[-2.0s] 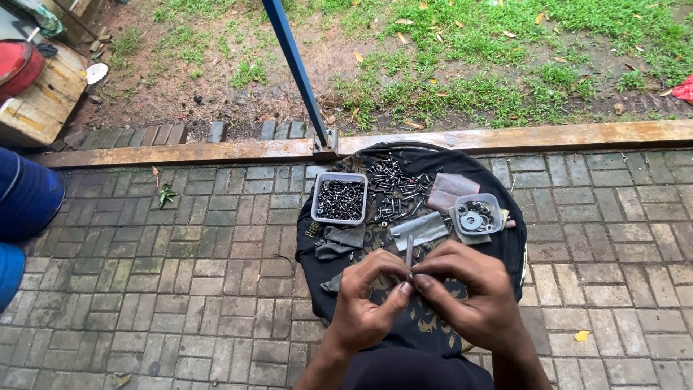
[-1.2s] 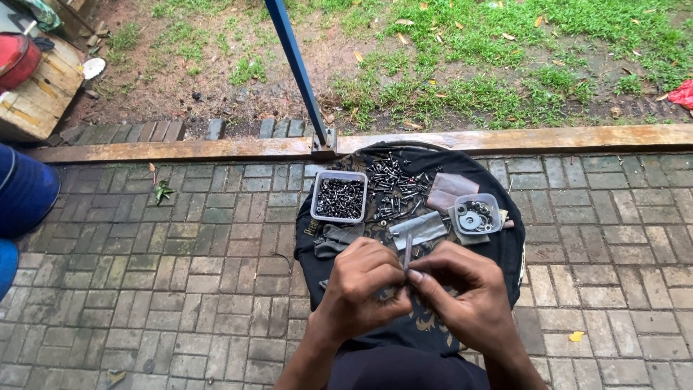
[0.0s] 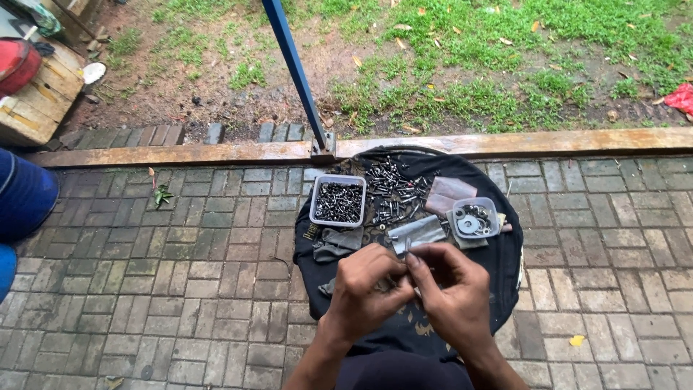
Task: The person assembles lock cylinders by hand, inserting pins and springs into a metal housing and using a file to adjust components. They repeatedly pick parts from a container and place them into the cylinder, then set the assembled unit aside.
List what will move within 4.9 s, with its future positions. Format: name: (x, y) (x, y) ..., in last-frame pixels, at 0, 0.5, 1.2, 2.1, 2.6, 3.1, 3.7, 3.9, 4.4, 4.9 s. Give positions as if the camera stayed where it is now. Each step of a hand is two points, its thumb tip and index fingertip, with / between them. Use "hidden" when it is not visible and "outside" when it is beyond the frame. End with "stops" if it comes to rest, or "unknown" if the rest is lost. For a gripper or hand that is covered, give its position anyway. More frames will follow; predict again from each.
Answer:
small metal bolt: hidden (410, 271) (404, 285) (405, 277) (408, 278) (406, 281) (405, 284) (404, 286) (417, 311) (452, 337)
left hand: (406, 270)/(400, 275) (406, 277)/(400, 274) (398, 287)/(401, 289) (405, 287)/(396, 290) (406, 284)/(399, 284) (410, 291)/(408, 290) (413, 295)/(406, 299) (403, 294)/(401, 295) (414, 312)/(414, 310) (452, 339)/(449, 337)
right hand: (409, 261)/(408, 256) (420, 254)/(419, 250) (404, 291)/(407, 285) (407, 279)/(408, 281) (421, 275)/(425, 275) (409, 272)/(413, 270) (409, 273)/(415, 273) (413, 285)/(416, 291) (420, 291)/(421, 298) (441, 309)/(443, 314)

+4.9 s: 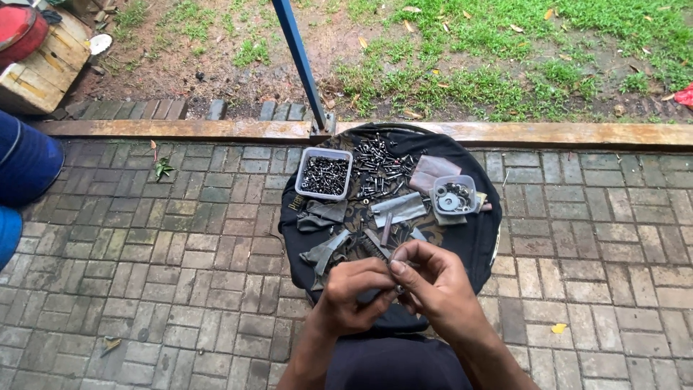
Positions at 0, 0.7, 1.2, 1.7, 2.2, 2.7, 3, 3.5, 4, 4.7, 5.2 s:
small metal bolt: (398, 288) (391, 269) (354, 255) (334, 247) (298, 228) (303, 237) (303, 232) (292, 211) (314, 196) (308, 201) (304, 206)
dark grey rag: (323, 275) (323, 275) (323, 275) (323, 275) (323, 275) (325, 258) (311, 234) (289, 203) (305, 209) (305, 219) (298, 228)
sandpaper strip, grey with tan backing: (327, 248) (327, 248) (327, 248) (327, 248) (331, 213) (343, 200) stops
left hand: (396, 289)/(395, 287) (390, 273)/(389, 283) (355, 254)/(346, 257) (328, 246)/(328, 246) (297, 231)/(298, 230) (302, 239)/(302, 238) (301, 233)/(301, 233) (292, 210)/(289, 210) (308, 206)/(308, 203) (309, 201)/(306, 203) (299, 206)/(295, 203)
right hand: (391, 263)/(395, 269) (395, 270)/(397, 269) (354, 234)/(359, 239) (339, 253)/(347, 248) (325, 225)/(326, 225) (325, 260)/(334, 252) (325, 226)/(322, 241) (308, 212)/(308, 210) (318, 200)/(317, 207) (329, 196)/(325, 204) (309, 210)/(310, 203)

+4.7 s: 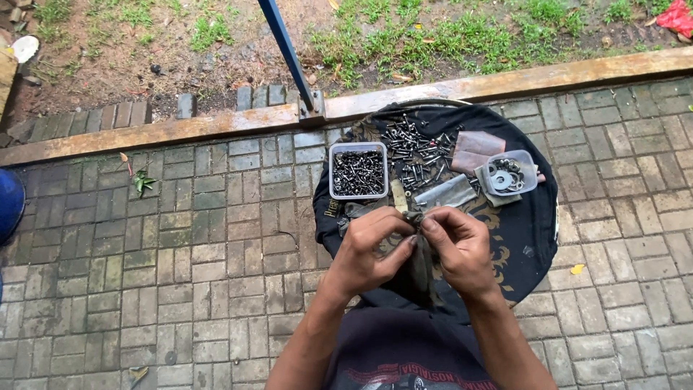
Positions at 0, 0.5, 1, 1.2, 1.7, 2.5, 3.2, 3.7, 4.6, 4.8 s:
small metal bolt: (407, 230) (412, 240) (392, 245) (390, 250) (402, 263) (402, 254) (420, 205) (420, 185) hidden hidden
dark grey rag: (415, 255) (417, 270) (406, 267) (404, 251) (390, 242) stops
left hand: (418, 233)/(414, 236) (412, 243)/(407, 241) (392, 246)/(390, 246) (386, 248)/(384, 248) (402, 262)/(400, 260) (403, 258)/(404, 248) (386, 241)/(390, 246) (354, 227)/(360, 233) (359, 204)/(353, 187) (354, 201)/(339, 180)
right hand: (427, 218)/(420, 226) (414, 241)/(411, 232) (395, 253)/(401, 245) (400, 255)/(404, 237) (406, 268)/(402, 260) (405, 260)/(401, 260) (419, 206)/(424, 204) (416, 193)/(421, 183) (354, 177)/(354, 175) (358, 172)/(356, 170)

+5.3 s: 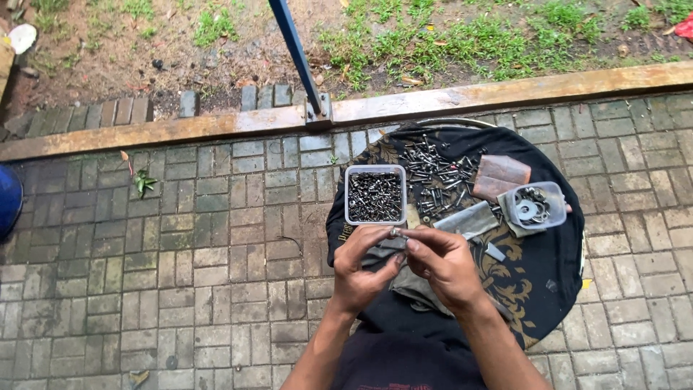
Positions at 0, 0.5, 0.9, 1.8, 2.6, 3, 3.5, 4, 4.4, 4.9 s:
small metal bolt: (397, 232) (407, 287) (414, 290) (373, 265) (418, 274) (428, 274) (473, 323) (498, 347) outside (556, 374)
small folded grey sandpaper piece: hidden hidden hidden hidden (429, 283) (435, 279) (487, 323) (503, 317) (559, 376) (557, 366)
left hand: (402, 251)/(392, 229) (418, 301)/(403, 278) (428, 309)/(419, 277) (382, 271)/(373, 259) (421, 283)/(416, 263) (433, 284)/(432, 259) (472, 340)/(483, 300) (506, 369)/(507, 326) outside/(577, 374) outside/(557, 351)
right hand: (408, 241)/(401, 231) (415, 300)/(417, 289) (419, 287)/(416, 287) (417, 291)/(413, 279) (428, 284)/(427, 283) (436, 282)/(436, 276) (489, 328)/(488, 321) (520, 341)/(522, 330) (565, 383)/(564, 370) (557, 376)/(561, 371)

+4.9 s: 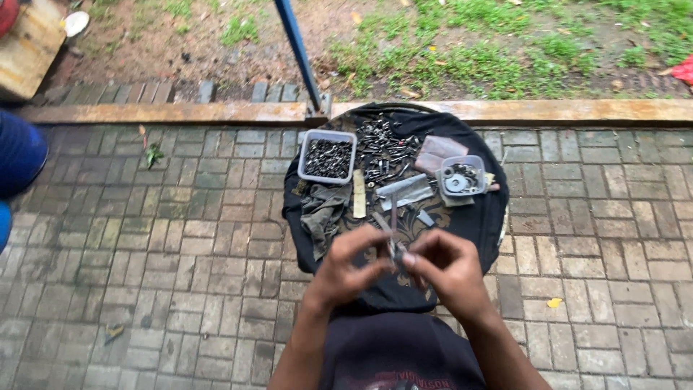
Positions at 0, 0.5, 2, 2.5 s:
small metal bolt: (392, 250) (320, 232) (316, 229) (329, 232)
dark grey rag: (323, 217) (323, 224) (312, 203) (312, 203)
left hand: (394, 263)/(396, 234) (330, 238)/(320, 223) (325, 233)/(311, 212) (334, 236)/(325, 227)
right hand: (399, 259)/(406, 259) (325, 240)/(331, 230) (337, 230)/(340, 213) (357, 265)/(358, 255)

